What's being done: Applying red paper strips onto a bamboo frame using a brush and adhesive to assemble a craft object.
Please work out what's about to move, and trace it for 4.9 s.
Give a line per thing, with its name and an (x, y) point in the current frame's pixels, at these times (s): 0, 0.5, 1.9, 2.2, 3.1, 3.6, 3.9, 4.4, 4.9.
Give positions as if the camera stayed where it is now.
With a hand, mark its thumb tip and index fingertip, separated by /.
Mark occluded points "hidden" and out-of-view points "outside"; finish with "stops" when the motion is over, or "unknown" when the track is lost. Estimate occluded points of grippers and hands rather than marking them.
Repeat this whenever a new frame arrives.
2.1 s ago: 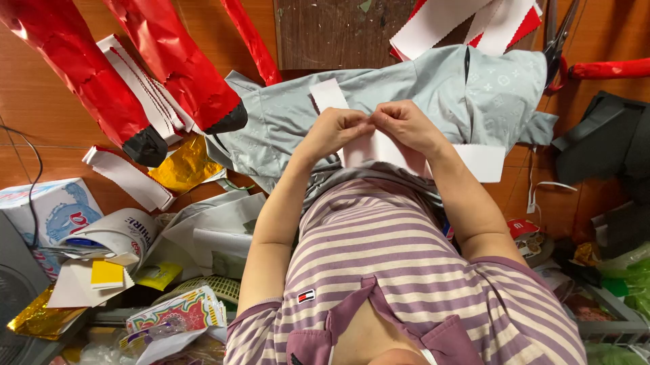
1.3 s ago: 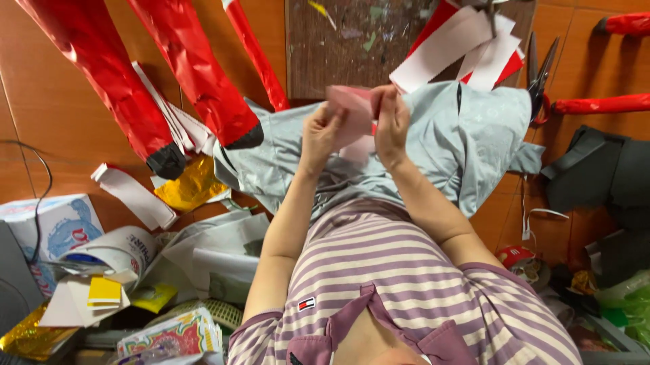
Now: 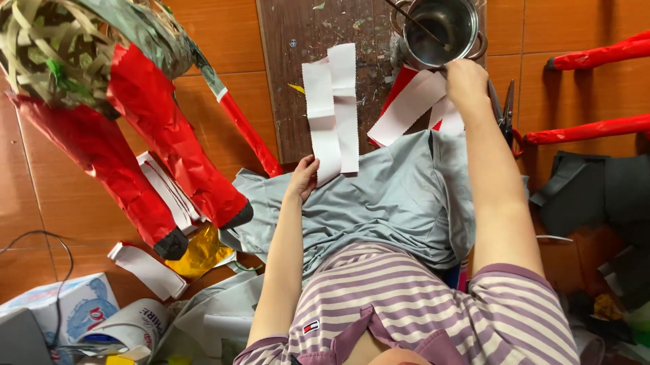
glue brush: (421, 28) hidden (351, 183) (323, 122) (373, 88) (402, 69) stops
long red and white paper strip: (322, 120) (323, 122) (328, 142) (332, 141) (332, 142) (321, 138) (269, 134) (148, 32) (119, 54)
left hand: (317, 158)/(318, 155) (322, 160)/(325, 156) (322, 165)/(335, 161) (333, 183)/(346, 180) (337, 187)/(341, 175) (326, 151)/(316, 131) (251, 144)/(251, 126) (146, 92)/(147, 80) (108, 63)/(138, 81)
right hand: (454, 73)/(448, 70) (385, 133)/(378, 126) (389, 203)/(384, 195) (348, 143)/(344, 130) (388, 89)/(383, 78) (354, 146)/(339, 150) (294, 131)/(289, 126) (139, 36)/(140, 37) (134, 26)/(136, 27)

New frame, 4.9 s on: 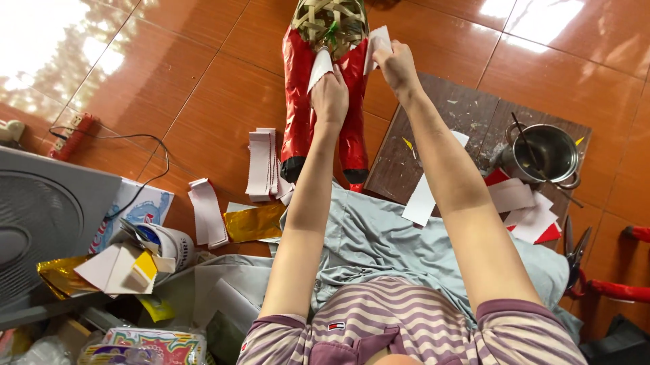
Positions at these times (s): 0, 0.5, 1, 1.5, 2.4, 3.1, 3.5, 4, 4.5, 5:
bamboo horse frame with red legs: (325, 66) (325, 66) (325, 66) (325, 66) (321, 84) (335, 90) (337, 90) (333, 90) (338, 87) (336, 93)
long red and white paper strip: (350, 63) (340, 65) (332, 53) (330, 60) (356, 69) (355, 73) stops
left hand: (336, 65)/(338, 85) (340, 69)/(333, 74) (338, 65)/(339, 69) (343, 66)/(334, 61) (330, 94)/(349, 47) (371, 147)/(339, 115) (370, 146)/(336, 112) (365, 152)/(337, 112) (366, 153)/(339, 113) (371, 154)/(340, 117)
right hand: (376, 53)/(373, 54) (375, 57)/(368, 57) (357, 60)/(363, 64) (342, 66)/(346, 45) (398, 57)/(398, 36) (375, 71)/(371, 77) (384, 75)/(388, 70) (373, 71)/(368, 57) (369, 67)/(361, 59) (332, 80)/(380, 31)

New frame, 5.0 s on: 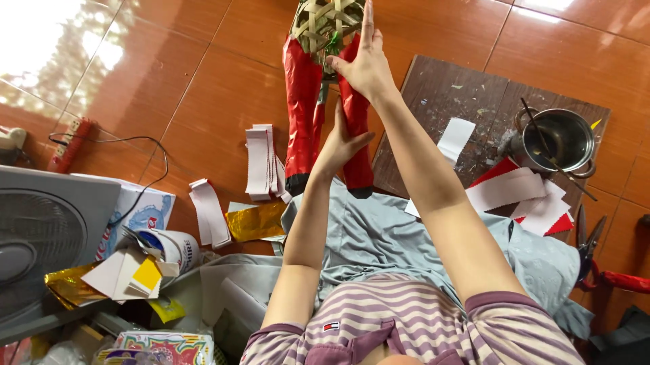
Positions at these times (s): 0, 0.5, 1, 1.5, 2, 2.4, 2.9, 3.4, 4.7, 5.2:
bamboo horse frame with red legs: (327, 71) (324, 78) (353, 96) stops
glue brush: (554, 152) (554, 152) (554, 152) (586, 143) (500, 139) (443, 137) (423, 203) (443, 211) (535, 138) (535, 138)
long red and white paper strip: (351, 53) (350, 60) (340, 63) stops
long red and white paper strip: (450, 150) (450, 150) (450, 150) (482, 162) (449, 150) (432, 150) (418, 165) (426, 159) (438, 163) (428, 202)
left hand: (373, 134)/(340, 97) (349, 142)/(322, 123) (401, 212)/(400, 208) (411, 219)/(398, 206) (403, 219)/(407, 212) (404, 223)/(406, 214) (408, 220)/(413, 220) (405, 215)/(417, 218) (411, 234)/(417, 232) (446, 203)/(449, 191)
right hand: (329, 58)/(375, 1) (346, 45)/(357, 26) (471, 175)/(470, 174) (555, 187)/(557, 187) (536, 202)/(534, 190) (445, 168)/(443, 166) (440, 272)/(437, 258) (460, 272)/(457, 263) (532, 173)/(528, 172) (494, 206)/(470, 209)

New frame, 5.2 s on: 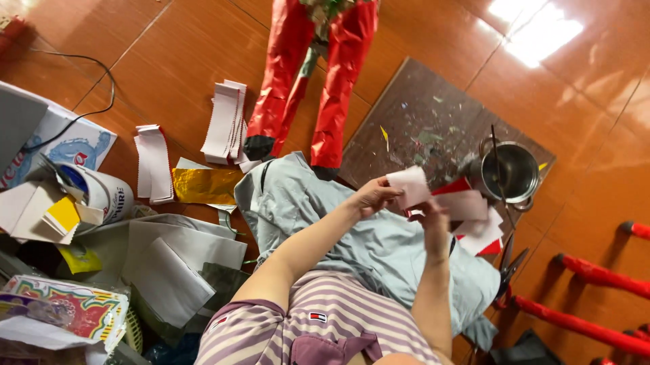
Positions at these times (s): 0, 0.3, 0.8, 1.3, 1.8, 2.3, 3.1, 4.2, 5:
bamboo horse frame with red legs: (315, 56) (315, 56) (315, 56) (315, 56) (315, 56) (363, 31) (386, 17) (381, 19) (377, 23)
long red and white paper strip: (408, 188) (406, 162) (269, 193) (341, 46) (366, 31) (366, 23) outside outside outside
left hand: (402, 192)/(407, 182) (388, 156)/(401, 147) (214, 163)/(220, 155) (292, 60)/(295, 57) (282, 0)/(292, 0) (352, 18)/outside outside outside outside
right hand: (444, 204)/(422, 202) (421, 197)/(421, 198) (338, 233)/(342, 235) (380, 23)/(373, 48) outside/(400, 15) outside/(388, 14) outside outside outside

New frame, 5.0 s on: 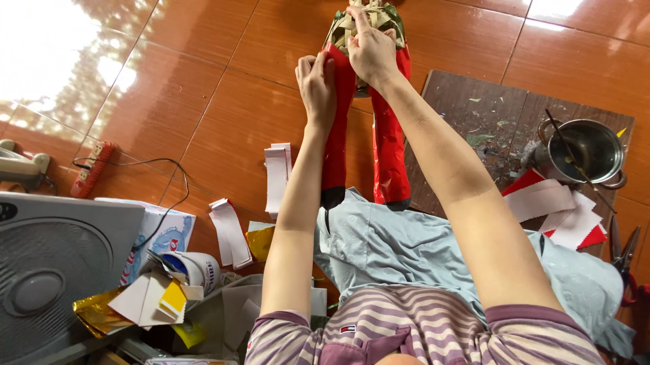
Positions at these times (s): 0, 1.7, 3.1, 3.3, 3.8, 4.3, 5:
bamboo horse frame with red legs: (364, 86) (349, 106) (320, 106) (335, 127) stops
long red and white paper strip: (339, 67) (325, 83) hidden hidden hidden hidden hidden
short red and white paper strip: (534, 201) (534, 201) (534, 201) (534, 201) (529, 210) (518, 217) (521, 220)
left hand: (330, 61)/(325, 50) (309, 116)/(299, 100) (321, 203)/(336, 189) (386, 221)/(397, 220) (480, 232)/(464, 209) (467, 235)/(464, 220) (465, 230)/(465, 225)

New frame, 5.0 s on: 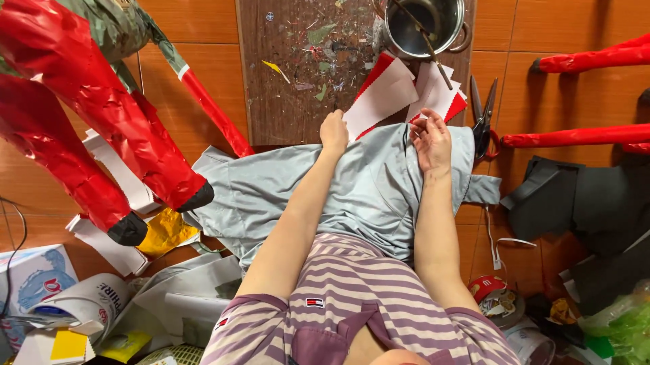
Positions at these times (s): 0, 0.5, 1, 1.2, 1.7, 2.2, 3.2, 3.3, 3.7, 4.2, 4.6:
glue brush: (427, 43) (427, 43) (427, 43) (404, 2) (384, 53) (247, 124) (279, 170) (256, 155) (273, 125) (327, 81) (327, 81)
short red and white paper strip: (380, 99) (365, 101) (309, 107) (304, 105) (302, 105) (296, 114) (307, 108) (309, 112) (308, 115) (314, 123) (313, 143)
red and white paper strip: hidden (371, 75) (297, 84) (290, 96) stops
left hand: (344, 120)/(342, 114) (329, 122)/(330, 116) (302, 135)/(298, 132) (297, 133)/(294, 130) (300, 135)/(297, 129) (307, 141)/(308, 131) (308, 132)/(318, 130) (311, 135)/(322, 133) (313, 136)/(324, 134) (319, 138)/(331, 135) (309, 125)/(320, 126)
right hand: (431, 116)/(425, 109) (432, 117)/(426, 111) (405, 75)/(405, 69) (450, 40)/(452, 33) (433, 78)/(425, 72) (337, 118)/(329, 107) (361, 179)/(353, 162) (351, 160)/(340, 138) (340, 130)/(334, 107) (379, 82)/(377, 75) (348, 134)/(337, 110)

